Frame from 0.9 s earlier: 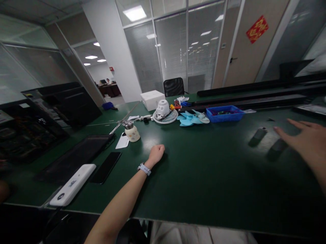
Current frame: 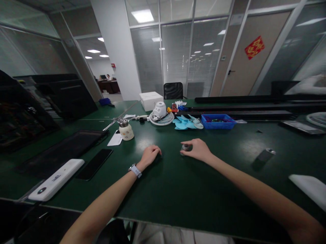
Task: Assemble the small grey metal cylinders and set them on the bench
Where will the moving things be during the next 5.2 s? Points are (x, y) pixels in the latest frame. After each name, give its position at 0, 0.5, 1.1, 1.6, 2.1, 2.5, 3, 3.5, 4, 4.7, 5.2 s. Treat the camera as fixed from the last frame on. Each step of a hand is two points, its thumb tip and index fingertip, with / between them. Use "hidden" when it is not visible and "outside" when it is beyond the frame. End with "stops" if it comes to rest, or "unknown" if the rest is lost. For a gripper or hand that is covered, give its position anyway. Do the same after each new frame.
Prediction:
grey metal cylinder: (185, 148) (181, 151) (181, 150) (220, 139) (243, 141) stops
grey metal cylinder: (265, 155) (265, 155) (265, 155) (265, 155) (265, 155) (265, 155) (265, 155) (266, 154) (266, 153) (169, 150) (170, 149)
small metal screw: (273, 152) (273, 152) (273, 152) (273, 152) (273, 152) (273, 152) (272, 152) (271, 151) (270, 151) (169, 147) (164, 149)
small metal screw: hidden hidden (166, 152) (164, 152) (164, 152) (163, 152) (244, 134) (246, 136) stops
left hand: (159, 150)/(161, 155) (182, 147)/(182, 146) (165, 153)/(165, 148) (160, 144)/(161, 144) (159, 143)/(161, 145) (157, 143)/(159, 144) (158, 143)/(160, 144) (158, 144)/(160, 145) (159, 144)/(160, 145) (165, 147)/(166, 146) (167, 144)/(168, 143)
right hand: (182, 151)/(181, 144) (177, 156)/(177, 146) (177, 156)/(178, 144) (216, 141)/(218, 138) (198, 141)/(197, 137) (164, 153)/(164, 151) (244, 133)/(247, 134) (246, 135)/(249, 136) (258, 153)/(264, 147) (165, 157)/(167, 147) (166, 155)/(167, 148)

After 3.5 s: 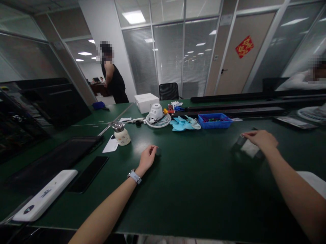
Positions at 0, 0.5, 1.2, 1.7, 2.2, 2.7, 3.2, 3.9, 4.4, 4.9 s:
grey metal cylinder: (265, 153) (264, 151) (168, 154) (168, 153) (168, 153) (242, 148) (249, 150) stops
small metal screw: (269, 149) (268, 149) (168, 151) (162, 154) (157, 156) (157, 156) (157, 156) (233, 136) (252, 143) (252, 144)
left hand: (156, 148)/(158, 148) (157, 148)/(158, 149) (163, 151)/(164, 149) (165, 148)/(166, 147) (156, 151)/(156, 149) (154, 147)/(152, 152) (152, 146)/(151, 152) (149, 148)/(150, 153) (151, 147)/(149, 155) (152, 147)/(150, 155)
right hand: (243, 134)/(246, 134) (256, 151)/(261, 145) (163, 161)/(166, 151) (164, 159)/(166, 151) (165, 159)/(166, 152) (234, 148)/(239, 146) (179, 160)/(177, 153) (233, 139)/(232, 137) (252, 142)/(255, 142) (253, 143)/(256, 145)

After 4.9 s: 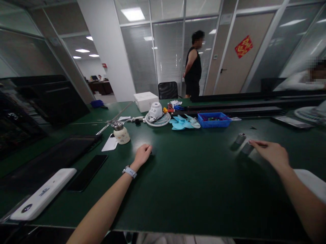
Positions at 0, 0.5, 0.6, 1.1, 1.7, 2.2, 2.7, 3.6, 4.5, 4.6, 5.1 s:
grey metal cylinder: (240, 139) (240, 139) (241, 139) (177, 150) (172, 152) (171, 151) (179, 146) (241, 139) stops
small metal screw: (244, 134) hidden hidden hidden hidden (161, 151) (159, 154) (159, 154) (245, 133) stops
left hand: (152, 146)/(150, 153) (152, 146)/(150, 154) (152, 146)/(150, 154) (154, 146)/(151, 154) (171, 148)/(172, 147) (161, 150)/(160, 150) (151, 147)/(156, 146) (150, 149)/(150, 155) stops
right hand: (251, 142)/(254, 144) (237, 135)/(243, 133) (238, 135)/(242, 134) (178, 151)/(175, 145) (170, 158)/(170, 150) (170, 157)/(170, 150) (178, 151)/(177, 145) (179, 147)/(178, 142) (246, 133)/(248, 133) (246, 134)/(248, 134) (243, 132)/(246, 132)

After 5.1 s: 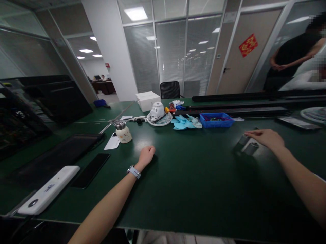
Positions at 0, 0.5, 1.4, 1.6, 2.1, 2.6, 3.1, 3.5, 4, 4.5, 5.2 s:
grey metal cylinder: (251, 148) (251, 148) (174, 151) (174, 151) (173, 152) (173, 151) (236, 147) (245, 147) (258, 148) stops
small metal screw: (255, 144) (255, 144) (174, 149) (173, 148) (167, 147) (162, 154) (162, 154) (162, 154) (161, 153) (232, 136) hidden
left hand: (153, 149)/(153, 155) (153, 149)/(152, 155) (161, 149)/(165, 150) (170, 151)/(171, 147) (166, 149)/(167, 147) (159, 147)/(159, 144) (153, 146)/(157, 148) (152, 147)/(155, 150) (152, 148)/(154, 154) stops
right hand: (246, 133)/(249, 133) (255, 130)/(255, 135) (173, 157)/(171, 145) (172, 157)/(171, 145) (171, 158)/(171, 149) (171, 157)/(170, 146) (229, 148)/(231, 142) (240, 141)/(250, 132) (161, 156)/(162, 153) (234, 138)/(233, 137) (258, 141)/(267, 139)

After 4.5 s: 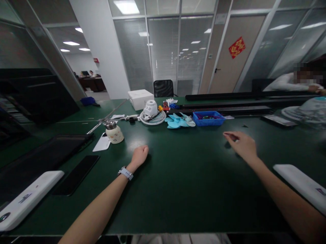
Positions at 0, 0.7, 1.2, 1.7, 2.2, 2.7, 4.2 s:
grey metal cylinder: (235, 137) (235, 137) (233, 135) (169, 151) (171, 152) (170, 151) (241, 138)
small metal screw: (224, 134) hidden hidden (254, 140) stops
small metal screw: (238, 132) (238, 132) (207, 140) (169, 149) (162, 152) (156, 154) (153, 154)
left hand: (147, 148)/(146, 154) (146, 149)/(146, 155) (147, 149)/(147, 155) (161, 149)/(162, 146) (170, 147)/(170, 146) (155, 154)/(155, 151) (146, 147)/(150, 149)
right hand: (226, 136)/(225, 134) (247, 137)/(255, 136) (226, 135)/(231, 133) (169, 155)/(166, 146) (168, 156)/(167, 149) (169, 156)/(167, 147) (154, 155)/(154, 151)

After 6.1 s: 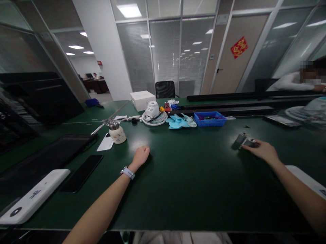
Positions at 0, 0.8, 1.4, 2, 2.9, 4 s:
grey metal cylinder: hidden (170, 150) (170, 149) (170, 149) (248, 143) (247, 145)
small metal screw: hidden (170, 146) (165, 149) (161, 152) (160, 155) (246, 134)
left hand: (148, 149)/(148, 156) (164, 147)/(165, 143) (170, 145)/(170, 145) (159, 152)/(160, 150) (158, 148)/(155, 150) (150, 146)/(155, 149)

